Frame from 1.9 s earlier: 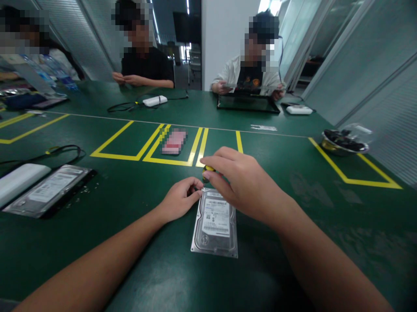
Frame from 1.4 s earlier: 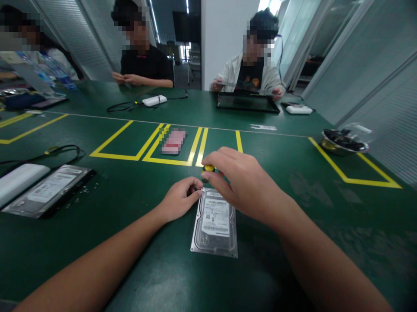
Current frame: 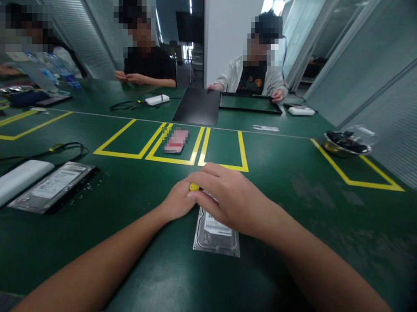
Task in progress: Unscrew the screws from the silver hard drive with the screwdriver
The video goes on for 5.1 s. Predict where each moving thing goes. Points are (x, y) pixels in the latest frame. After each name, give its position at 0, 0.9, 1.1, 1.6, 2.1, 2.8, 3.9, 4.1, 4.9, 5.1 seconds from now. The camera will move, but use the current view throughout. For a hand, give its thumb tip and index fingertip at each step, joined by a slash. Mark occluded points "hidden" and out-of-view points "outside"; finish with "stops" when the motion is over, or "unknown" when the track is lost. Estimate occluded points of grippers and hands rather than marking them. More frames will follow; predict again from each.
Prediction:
yellow and black screwdriver: (194, 188) (206, 174) (206, 173) (208, 174) (209, 173) (209, 172) (207, 174) (206, 175) (201, 181) (202, 180)
right hand: (192, 195)/(189, 188) (209, 167)/(199, 165) (213, 165)/(200, 163) (216, 166)/(203, 165) (214, 164)/(204, 162) (213, 166)/(204, 160) (215, 169)/(198, 165) (214, 170)/(196, 167) (202, 173)/(192, 171) (205, 172)/(193, 172)

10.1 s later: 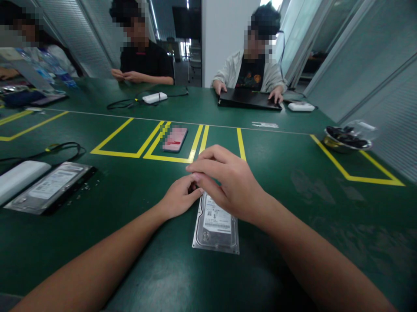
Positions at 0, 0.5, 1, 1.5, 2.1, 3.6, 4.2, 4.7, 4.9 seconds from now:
yellow and black screwdriver: (194, 176) (196, 174) (196, 175) (192, 182) (193, 180) (202, 170) (203, 170) stops
right hand: (196, 175)/(187, 171) (198, 175)/(188, 173) (197, 178)/(188, 175) (191, 185)/(184, 181) (195, 182)/(185, 179) (198, 172)/(193, 165) (212, 165)/(193, 161) (209, 164)/(198, 157) (212, 163)/(198, 159)

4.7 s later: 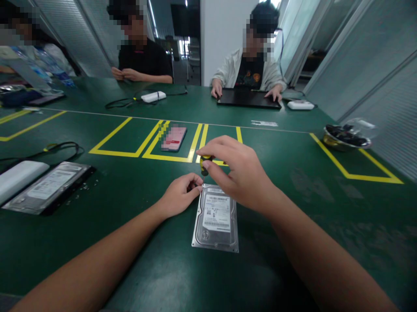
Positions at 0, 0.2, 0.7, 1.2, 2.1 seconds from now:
yellow and black screwdriver: (205, 168) (205, 168) (204, 169) (195, 174) (196, 173)
right hand: (209, 162)/(197, 155) (211, 161)/(197, 157) (209, 163)/(197, 160) (201, 178)/(182, 170) (199, 175)/(187, 169)

